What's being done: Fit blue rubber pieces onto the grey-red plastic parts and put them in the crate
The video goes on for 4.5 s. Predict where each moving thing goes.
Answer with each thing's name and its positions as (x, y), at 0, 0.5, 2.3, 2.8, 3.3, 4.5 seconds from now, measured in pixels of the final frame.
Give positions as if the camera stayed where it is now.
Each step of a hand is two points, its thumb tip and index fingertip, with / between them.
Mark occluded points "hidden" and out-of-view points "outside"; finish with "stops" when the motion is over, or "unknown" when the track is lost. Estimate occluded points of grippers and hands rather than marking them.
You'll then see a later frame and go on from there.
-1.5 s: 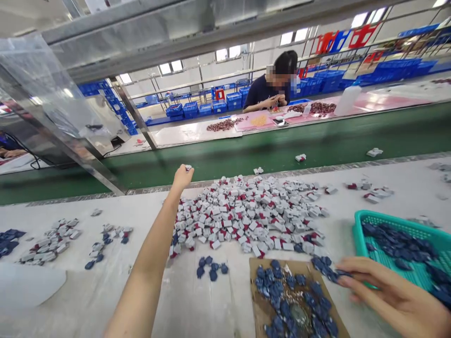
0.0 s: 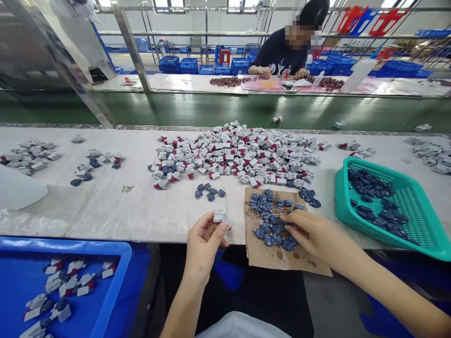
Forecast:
grey-red plastic part: (221, 217) (245, 225) hidden hidden hidden hidden
grey-red plastic part: hidden hidden (196, 116) hidden hidden (251, 221)
left hand: (229, 221)/(225, 213) (252, 229)/(246, 217) unknown
right hand: (294, 223)/(286, 225) (293, 223)/(285, 221) (353, 169)/(347, 169) unknown

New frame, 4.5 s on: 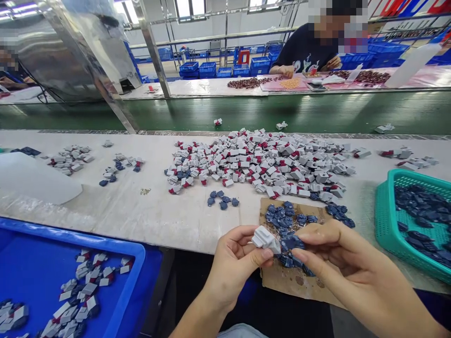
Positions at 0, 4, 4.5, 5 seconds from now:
grey-red plastic part: hidden (299, 120) (303, 115) (271, 208)
left hand: (279, 249)/(268, 231) (302, 122)/(298, 116) (311, 117)/(305, 114) (283, 202)/(270, 206)
right hand: (299, 250)/(304, 246) (393, 210)/(379, 204) (424, 198)/(404, 197) (346, 238)/(324, 228)

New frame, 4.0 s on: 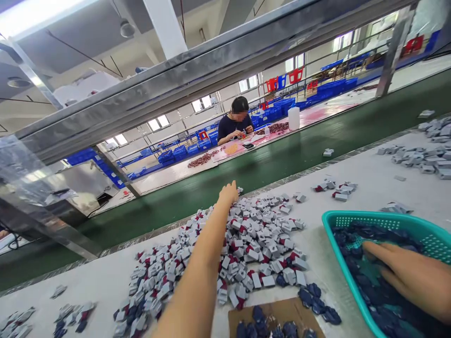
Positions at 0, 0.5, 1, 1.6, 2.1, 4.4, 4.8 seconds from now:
grey-red plastic part: (240, 191) (236, 190) outside outside outside hidden hidden
left hand: (242, 192)/(238, 187) (242, 191)/(238, 188) outside outside outside unknown
right hand: (373, 258)/(358, 252) (369, 250)/(358, 251) outside outside outside (357, 253)/(352, 249) (356, 249)/(356, 258)

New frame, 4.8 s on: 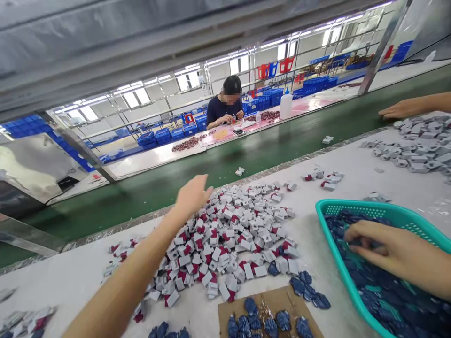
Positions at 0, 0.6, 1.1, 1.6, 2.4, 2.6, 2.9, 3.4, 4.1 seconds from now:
grey-red plastic part: (240, 171) (226, 196) (210, 225) outside outside outside outside outside outside
left hand: (209, 191)/(206, 180) (242, 179)/(238, 175) (218, 229)/(214, 217) outside outside outside outside outside outside

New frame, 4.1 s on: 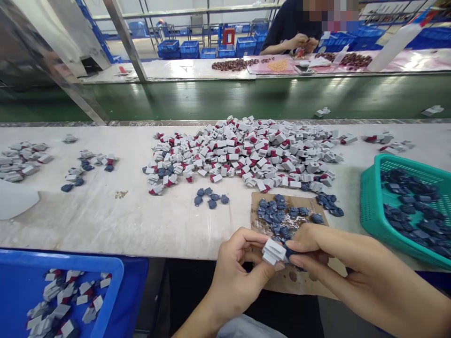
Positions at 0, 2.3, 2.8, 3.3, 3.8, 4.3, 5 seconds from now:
grey-red plastic part: hidden (289, 93) (269, 100) (240, 110) (260, 221) (255, 231) (265, 245)
left hand: (291, 268)/(270, 247) (262, 79)/(256, 73) (275, 104)/(269, 102) (248, 112)/(247, 109) (266, 231)/(255, 214) (268, 241)/(251, 229) (283, 258)/(266, 238)

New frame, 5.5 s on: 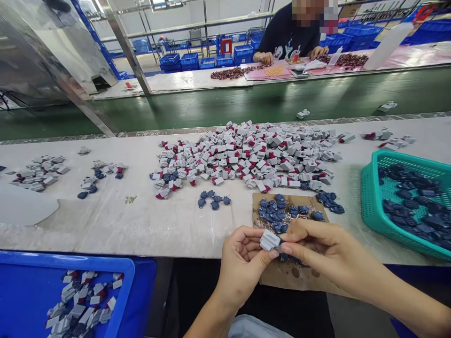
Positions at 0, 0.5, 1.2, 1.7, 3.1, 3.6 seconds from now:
grey-red plastic part: (270, 241) (269, 240) (272, 245) (258, 240) (250, 247) (255, 252)
blue rubber piece: (282, 247) (289, 247) (276, 245) (268, 243) (293, 233) (269, 245)
left hand: (286, 252)/(268, 238) (284, 250)/(269, 239) (277, 244)/(276, 250) (255, 234)/(256, 243) (264, 252)/(254, 243) (270, 259)/(262, 248)
right hand: (277, 244)/(292, 256) (297, 191)/(277, 207) (264, 179)/(243, 218) (266, 244)/(265, 248) (293, 236)/(300, 242) (275, 246)/(283, 259)

